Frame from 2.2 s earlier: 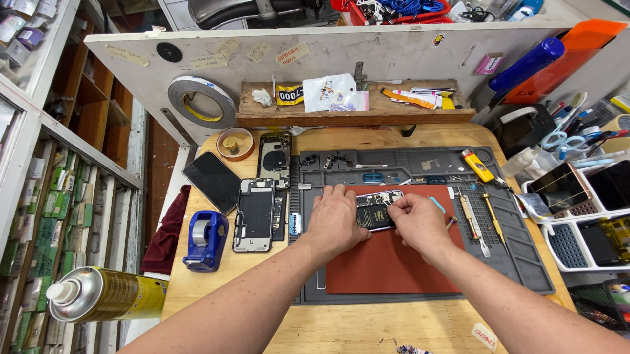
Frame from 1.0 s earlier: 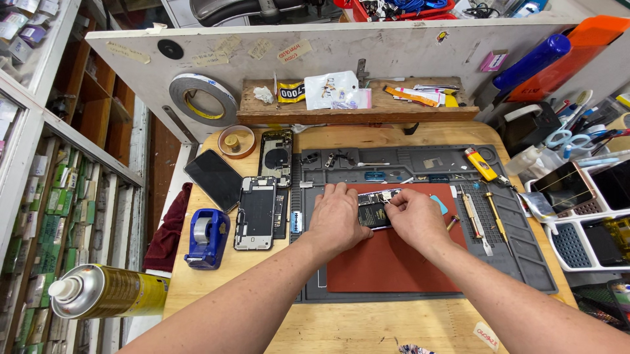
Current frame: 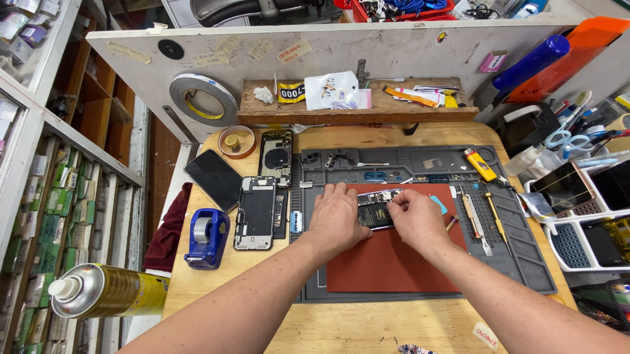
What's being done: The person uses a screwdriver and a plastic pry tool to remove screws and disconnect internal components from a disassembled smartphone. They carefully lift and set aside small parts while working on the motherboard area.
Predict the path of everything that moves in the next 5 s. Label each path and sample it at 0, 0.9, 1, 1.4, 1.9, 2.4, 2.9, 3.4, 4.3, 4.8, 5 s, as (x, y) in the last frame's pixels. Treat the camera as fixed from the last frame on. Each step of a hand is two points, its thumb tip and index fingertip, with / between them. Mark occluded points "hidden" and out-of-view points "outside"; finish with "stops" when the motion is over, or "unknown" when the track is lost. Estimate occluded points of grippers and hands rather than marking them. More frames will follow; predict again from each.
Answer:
opened smartphone with exposed battery: (375, 210) (376, 209) (378, 210) (382, 209) (378, 216) (384, 220) (384, 209) (369, 212) (372, 227) stops
silver metal tweezers: (391, 201) (395, 201) (416, 199) (479, 219) (484, 236) (487, 240) (480, 199) (450, 203) (399, 209) stops
left hand: (370, 239)/(352, 204) (370, 237)/(353, 202) (370, 237)/(353, 201) (373, 237)/(356, 196) (354, 238)/(345, 192) (358, 241)/(353, 207) (358, 228)/(346, 198) (341, 224)/(331, 222) (378, 209)/(356, 205) (370, 198)/(366, 197) (370, 198)/(364, 197)
right hand: (389, 204)/(393, 209) (397, 207)/(402, 207) (416, 204)/(422, 203) (477, 230)/(487, 228) (480, 221)/(487, 222) (479, 226)/(484, 227) (481, 200)/(484, 194) (397, 230)/(378, 181) (400, 214)/(400, 212) (397, 216)/(391, 221) (396, 218)/(391, 222)

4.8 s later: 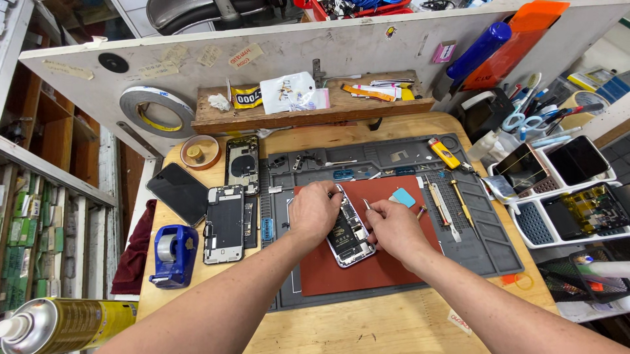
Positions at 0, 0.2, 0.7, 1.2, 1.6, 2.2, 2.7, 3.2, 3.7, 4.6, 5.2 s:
silver metal tweezers: (368, 206) (366, 207) (460, 197) hidden hidden hidden hidden hidden hidden hidden hidden
rose-gold precision screwdriver: (438, 203) (438, 203) (438, 203) (438, 203) (437, 191) (447, 171) (428, 165) (378, 168) (351, 170) (329, 174) (338, 167)
left hand: (339, 196)/(336, 195) (339, 196)/(334, 195) (333, 191)/(321, 182) (335, 207)/(324, 194) (320, 214)/(306, 199) (390, 200)/(384, 170) (404, 186)/(403, 172) (318, 207)/(307, 196) (319, 210)/(314, 194) stops
right hand: (367, 211)/(363, 216) (367, 213)/(363, 217) (459, 198)/(466, 196) (450, 202)/(454, 198) (441, 199)/(448, 195) (437, 175)/(441, 170) (426, 161)/(431, 158) (375, 165)/(380, 152) (351, 169)/(352, 158) (326, 171)/(326, 160) (337, 170)/(342, 161)

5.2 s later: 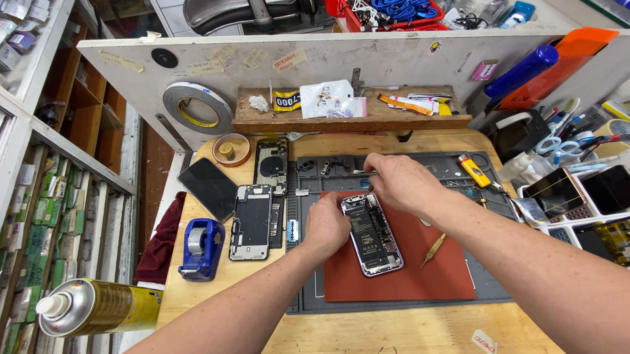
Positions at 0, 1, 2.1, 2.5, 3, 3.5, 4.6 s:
rose-gold precision screwdriver: (373, 178) (379, 185) (398, 180) (402, 173) (422, 173) (421, 193) (397, 211)
left hand: (345, 218)/(341, 201) (344, 218)/(340, 200) (361, 188)/(357, 180) (370, 176)/(368, 174) (355, 160)/(354, 161) (350, 162)/(349, 159) (351, 228)/(348, 226)
right hand: (369, 181)/(373, 173) (378, 185)/(368, 176) (407, 174)/(406, 169) (409, 166)/(408, 163) (426, 167)/(426, 165) (414, 192)/(416, 189) (398, 213)/(397, 204)

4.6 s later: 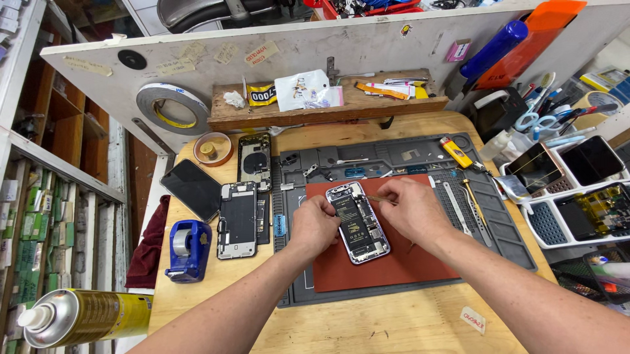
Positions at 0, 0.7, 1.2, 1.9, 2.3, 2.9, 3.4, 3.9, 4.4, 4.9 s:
rose-gold precision screwdriver: (382, 200) (376, 183) (375, 183) (376, 182) (366, 176) (350, 181) (353, 177) (356, 179) (374, 179) (392, 171)
left hand: (338, 220)/(334, 218) (338, 220)/(334, 217) (337, 220)/(334, 217) (337, 219)/(334, 217) (335, 216)/(326, 200) (334, 207)/(328, 192) (334, 204)/(327, 193) (333, 205)/(328, 193) (330, 198)/(328, 187) (347, 189)/(348, 182)
right hand: (382, 201)/(381, 192) (379, 185)/(374, 175) (379, 186)/(374, 176) (378, 185)/(374, 174) (366, 180)/(363, 170) (353, 182)/(348, 172) (352, 180)/(350, 169) (358, 175)/(350, 172) (376, 175)/(372, 165) (388, 172)/(388, 163)

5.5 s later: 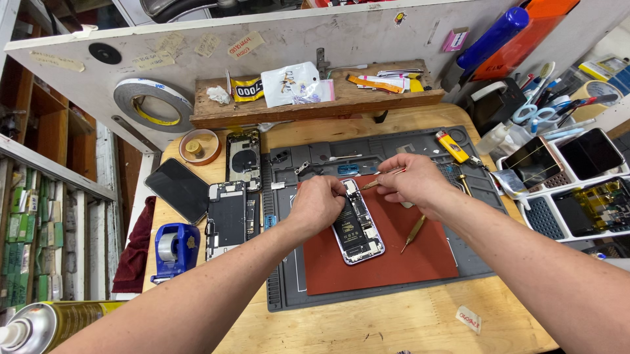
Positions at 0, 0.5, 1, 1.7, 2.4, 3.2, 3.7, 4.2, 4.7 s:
rose-gold precision screwdriver: (382, 179) (383, 180) (383, 176) (423, 170) (451, 180) (479, 205) (444, 221) stops
left hand: (338, 199)/(342, 195) (342, 202)/(345, 198) (350, 199)/(344, 191) (325, 144)/(331, 142) (323, 147)/(331, 144) (345, 190)/(336, 194) (321, 199)/(325, 218) (331, 216)/(322, 224) (331, 213)/(323, 218)
right hand: (380, 179)/(379, 172) (380, 180)/(379, 172) (382, 175)/(381, 169) (427, 170)/(425, 172) (455, 183)/(450, 184) (472, 216)/(477, 221) (463, 205)/(471, 198) (455, 203)/(464, 201) (455, 208)/(462, 206)

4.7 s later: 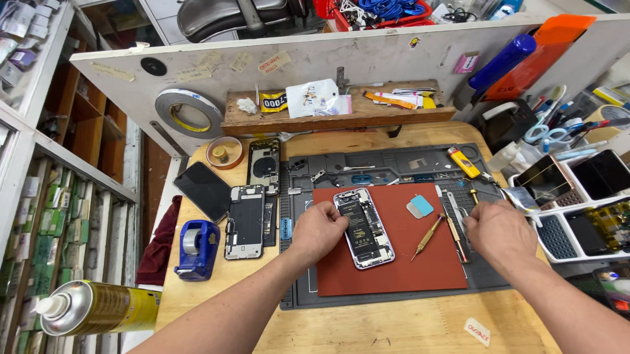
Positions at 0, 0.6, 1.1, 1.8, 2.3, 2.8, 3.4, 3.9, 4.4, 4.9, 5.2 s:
silver metal tweezers: hidden (390, 198) (382, 207) (382, 186) (371, 156) (382, 149) (387, 203) (380, 194) (389, 188) (398, 172) (420, 176)
small silver metal cover plate: hidden hidden (364, 198) (375, 183) (356, 153) stops
small black camera module: hidden hidden hidden (364, 196) (364, 196) (364, 196) (364, 196) (365, 197) (367, 176) (381, 151) (396, 158)
right hand: (466, 223)/(474, 221) (388, 207)/(388, 199) (379, 213)/(380, 205) (383, 187)/(382, 181) (370, 160)/(369, 160) (381, 154)/(386, 149) (378, 214)/(383, 199) (372, 203)/(374, 196) (370, 173)/(371, 174) (386, 148)/(394, 151) (405, 153)/(414, 154)

